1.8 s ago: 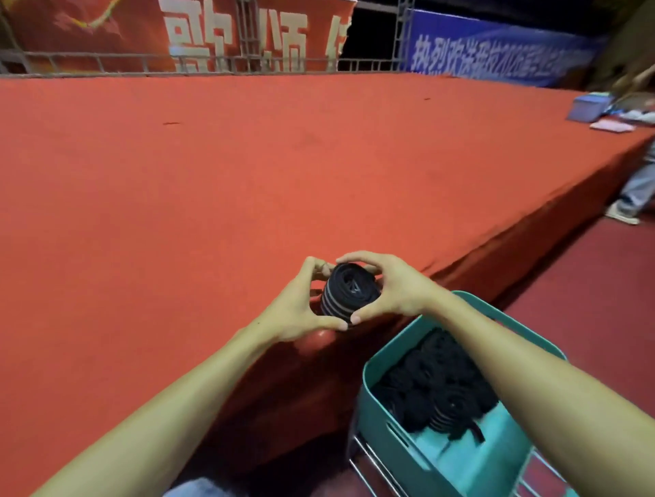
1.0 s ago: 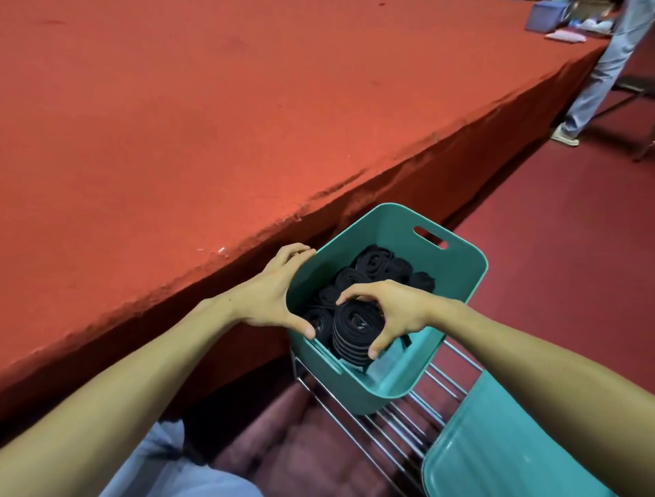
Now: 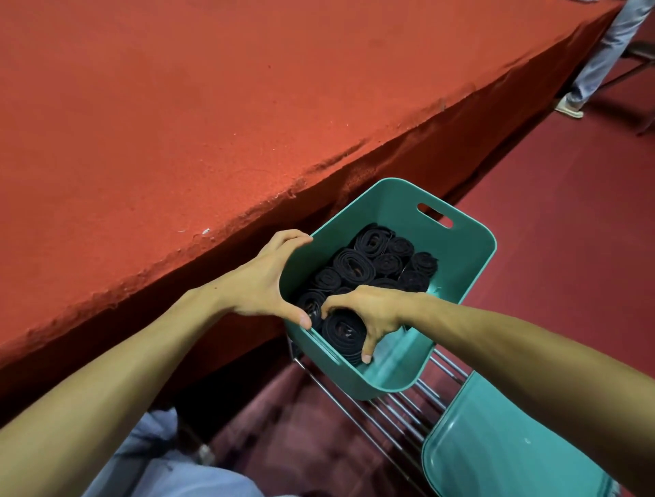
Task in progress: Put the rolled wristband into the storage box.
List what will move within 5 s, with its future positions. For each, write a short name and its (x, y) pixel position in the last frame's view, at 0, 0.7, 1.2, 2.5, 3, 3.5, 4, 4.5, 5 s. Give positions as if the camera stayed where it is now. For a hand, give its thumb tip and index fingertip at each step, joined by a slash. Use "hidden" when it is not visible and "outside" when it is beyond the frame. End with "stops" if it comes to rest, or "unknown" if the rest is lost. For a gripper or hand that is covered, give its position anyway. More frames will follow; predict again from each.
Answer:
rolled black wristband with grey stripes: (346, 333) (343, 336) (341, 331) hidden (331, 326) (331, 326) (331, 326) (331, 326) hidden
teal plastic box lid: (511, 450) (511, 450) (511, 450) (511, 450) (511, 450) (506, 451) (485, 430) (546, 390) (587, 387)
left hand: (317, 321)/(314, 237) (318, 320)/(315, 235) (312, 323)/(314, 238) (548, 383)/(542, 304) (492, 416)/(482, 362) (489, 424)/(478, 371) (488, 391)/(469, 336) (547, 340)/(513, 259) (566, 330)/(520, 233)
right hand: (367, 363)/(325, 316) (369, 365)/(330, 320) (362, 353)/(329, 312) (559, 381)/(575, 333) (540, 460)/(573, 407) (522, 470)/(558, 414) (511, 438)/(546, 382) (577, 374)/(652, 318) (628, 348)/outside

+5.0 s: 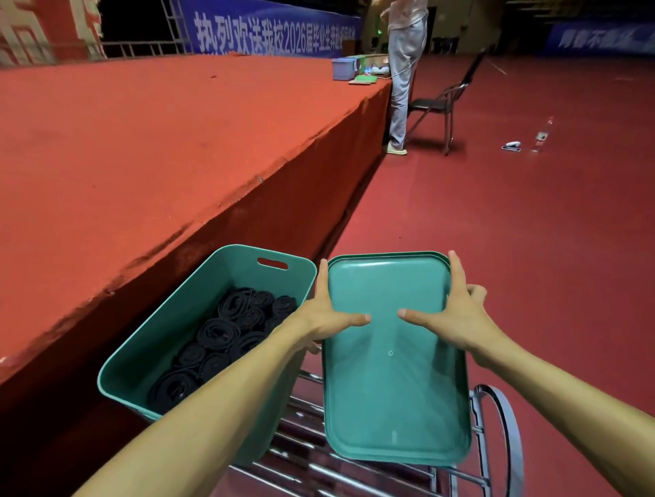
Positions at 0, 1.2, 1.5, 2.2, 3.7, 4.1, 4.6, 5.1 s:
teal plastic box lid: (393, 354) (375, 271) (356, 272) (233, 308) (200, 336) (204, 336) (212, 334) (223, 333)
left hand: (367, 317)/(318, 257) (345, 250)/(302, 249) (329, 269)/(287, 249) (166, 376)/(169, 293) (125, 412)/(135, 331) (144, 383)/(133, 331) (151, 375)/(103, 343) (165, 379)/(100, 355)
right hand: (398, 312)/(450, 247) (393, 265)/(452, 258) (389, 273)/(442, 271) (233, 386)/(281, 382) (181, 436)/(210, 430) (176, 441)/(206, 436) (238, 348)/(260, 320) (266, 286)/(280, 261)

